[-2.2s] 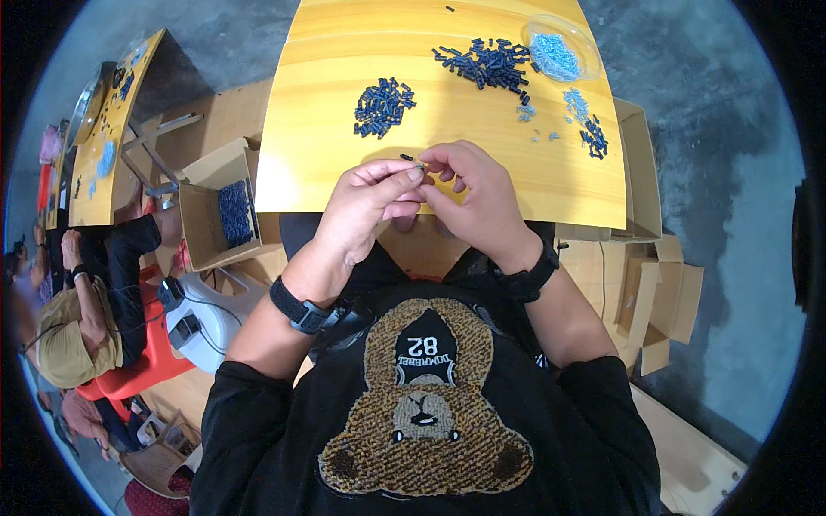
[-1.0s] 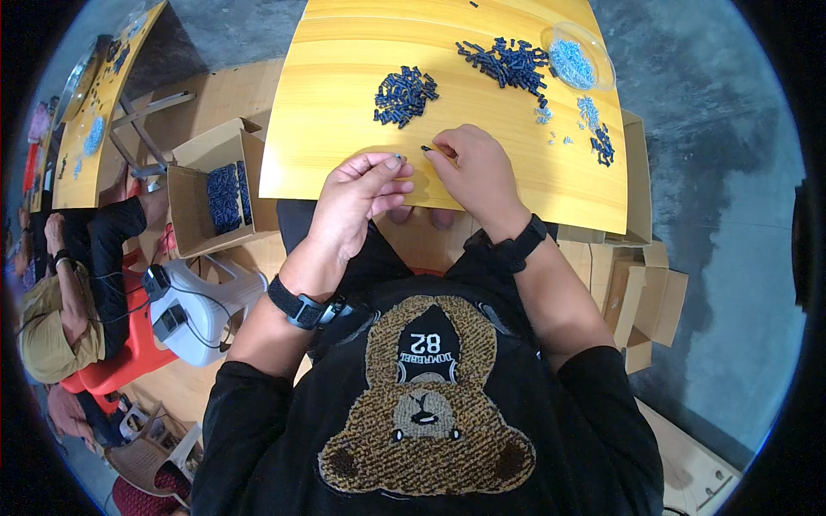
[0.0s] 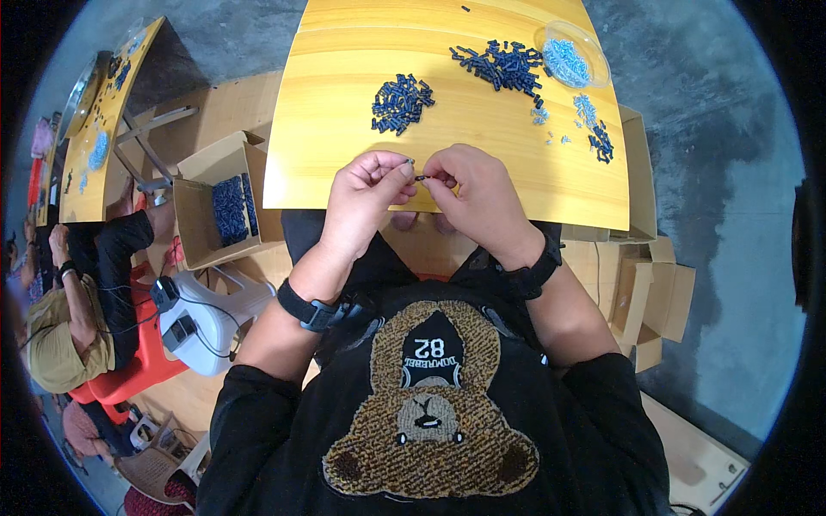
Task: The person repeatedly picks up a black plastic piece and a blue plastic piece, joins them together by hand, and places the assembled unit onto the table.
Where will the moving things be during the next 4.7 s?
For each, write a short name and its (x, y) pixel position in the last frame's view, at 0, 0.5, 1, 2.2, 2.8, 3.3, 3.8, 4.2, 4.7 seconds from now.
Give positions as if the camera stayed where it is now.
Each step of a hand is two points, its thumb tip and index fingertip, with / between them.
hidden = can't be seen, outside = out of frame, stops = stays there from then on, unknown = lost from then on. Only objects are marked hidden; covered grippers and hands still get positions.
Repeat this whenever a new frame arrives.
black plastic piece with blue insert: (409, 161) (413, 161) (419, 167) (438, 179) (436, 178) (433, 179) (429, 176) (426, 166) (439, 177)
black plastic piece: (421, 178) (423, 173) hidden (445, 173) (443, 175) (439, 176) (434, 166) (430, 158) hidden
left hand: (406, 166)/(409, 163) (412, 170)/(415, 165) (416, 175)/(419, 167) (430, 185)/(435, 181) (433, 186)/(437, 182) (429, 186)/(430, 181) (425, 181)/(424, 176) (422, 168)/(429, 170) (435, 175)/(444, 181)
right hand: (435, 180)/(440, 178) (427, 179)/(432, 173) (431, 176)/(428, 179) (456, 173)/(454, 173) (454, 176)/(454, 175) (453, 173)/(455, 178) (440, 175)/(440, 179) (432, 191)/(435, 160) (445, 194)/(451, 181)

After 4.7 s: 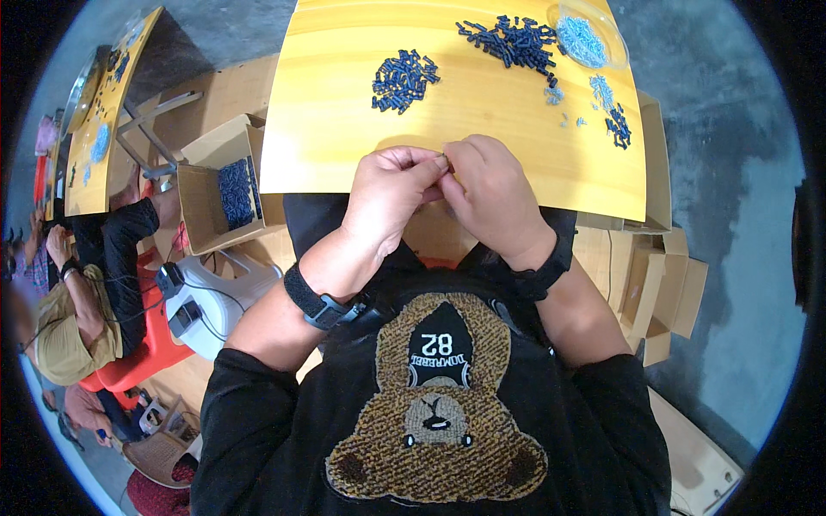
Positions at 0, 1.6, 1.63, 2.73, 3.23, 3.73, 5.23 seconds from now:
black plastic piece with blue insert: (444, 159) (456, 212) (457, 212) (463, 201) hidden hidden hidden
left hand: (440, 156)/(450, 163) (449, 204)/(456, 203) (450, 204)/(457, 203) (451, 196)/(460, 198) (216, 208)/(225, 205) (325, 96)/(329, 87) (380, 102)/(382, 91)
right hand: (451, 177)/(457, 163) (459, 226)/(469, 221) (460, 225)/(470, 221) (467, 211)/(478, 204) (505, 159)/(514, 164) (498, 164)/(506, 166) (509, 66)/(511, 71)

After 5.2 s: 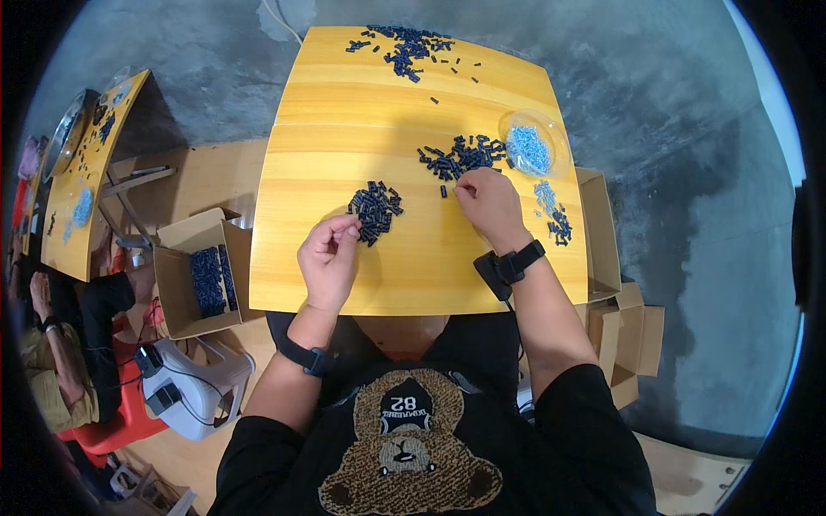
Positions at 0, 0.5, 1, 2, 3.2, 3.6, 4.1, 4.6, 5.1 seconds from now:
black plastic piece: (444, 191) (440, 198) (410, 264) (419, 263) (419, 264) (408, 257) (410, 264) stops
small light blue plastic piece: hidden hidden hidden hidden (513, 239) (513, 239) (471, 253) (418, 270) hidden
left hand: (352, 230)/(354, 219) (353, 229)/(355, 219) (401, 265)/(404, 257) (411, 269)/(414, 262) (410, 265)/(416, 266) (406, 263)/(409, 260) (406, 272)/(412, 264) (412, 276)/(417, 269) (411, 277)/(415, 270)
right hand: (463, 188)/(465, 191) (448, 203)/(456, 203) (420, 276)/(425, 271) (437, 274)/(435, 262) (455, 275)/(458, 262) (516, 242)/(520, 238) (509, 239)/(510, 237) (424, 270)/(423, 266) (422, 272)/(423, 270)

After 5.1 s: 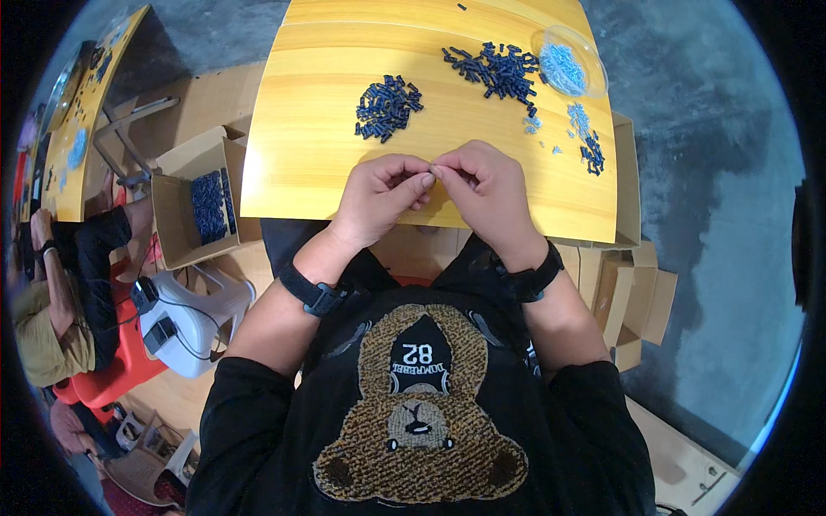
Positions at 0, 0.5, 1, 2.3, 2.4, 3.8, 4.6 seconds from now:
black plastic piece: hidden hidden hidden (424, 108) (424, 108) (458, 142) (443, 178)
left hand: (429, 180)/(434, 174) (423, 168)/(429, 167) (423, 169)/(429, 168) (426, 168)/(433, 170) (426, 168)/(433, 170) (417, 162)/(425, 161) (430, 172)/(433, 164)
right hand: (442, 174)/(444, 171) (438, 193)/(433, 165) (430, 185)/(435, 168) (435, 108)/(438, 108) (434, 108)/(437, 109) (465, 144)/(469, 142) (452, 186)/(453, 175)

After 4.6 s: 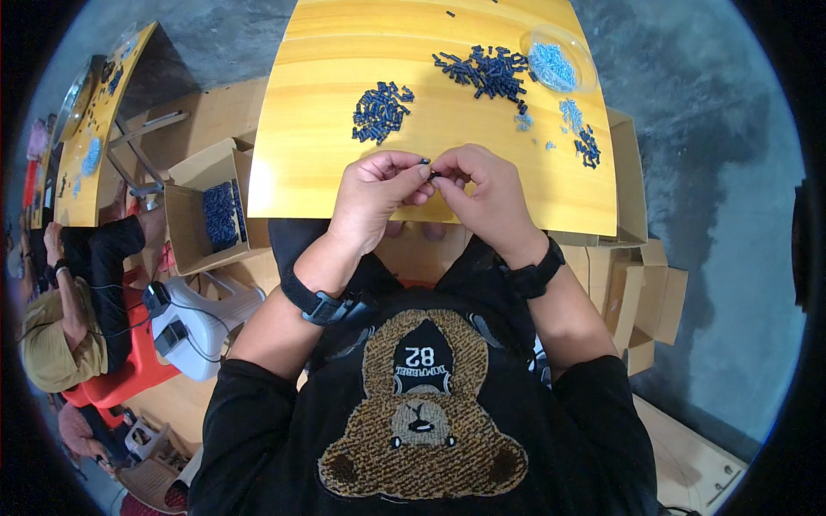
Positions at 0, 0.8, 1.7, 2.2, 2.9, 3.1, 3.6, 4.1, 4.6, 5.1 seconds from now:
black plastic piece: (425, 161) (429, 189) (453, 222) (459, 237) (455, 230) (453, 232) (449, 240) (449, 240) (446, 236) (443, 233)
small light blue plastic piece: (426, 160) (432, 187) (453, 219) (459, 236) (454, 228) (452, 229) hidden hidden hidden hidden
black plastic piece: (434, 174) (439, 200) (461, 232) (476, 230) (460, 225) (458, 227) (451, 237) (449, 233) (446, 230) (444, 228)
left hand: (422, 170)/(425, 163) (430, 201)/(430, 190) (451, 232)/(451, 222) (454, 246)/(457, 234) (445, 234)/(453, 228) (441, 236)/(450, 230) (440, 243)/(448, 236) (441, 245)/(446, 242) (438, 232)/(446, 232) (431, 236)/(445, 230)
right hand: (443, 181)/(444, 171) (444, 207)/(443, 193) (474, 230)/(466, 227) (488, 227)/(478, 218) (470, 221)/(465, 217) (469, 224)/(463, 220) (458, 235)/(459, 230) (457, 234)/(458, 229) (456, 228)/(456, 229) (439, 253)/(451, 228)

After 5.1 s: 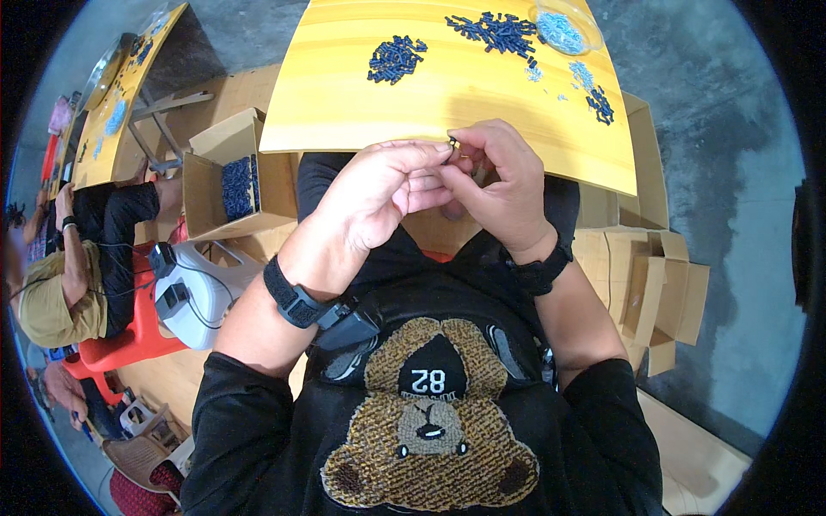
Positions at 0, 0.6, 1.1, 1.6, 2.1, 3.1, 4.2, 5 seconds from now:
black plastic piece: (453, 147) (446, 159) (444, 162) (442, 162) hidden hidden hidden hidden
black plastic piece: (453, 141) (445, 153) (442, 155) (441, 157) hidden hidden hidden hidden
left hand: (439, 148)/(455, 145) (440, 160)/(450, 162) (439, 160)/(451, 164) (438, 161)/(450, 166) (444, 162)/(450, 162) (350, 172)/(362, 175) (394, 85)/(398, 78) (396, 88)/(401, 80)
right hand: (448, 169)/(460, 139) (448, 176)/(453, 154) (448, 174)/(459, 163) (446, 177)/(459, 170) (451, 170)/(458, 168) (483, 144)/(494, 145) (482, 142)/(495, 149) (504, 50)/(500, 50)

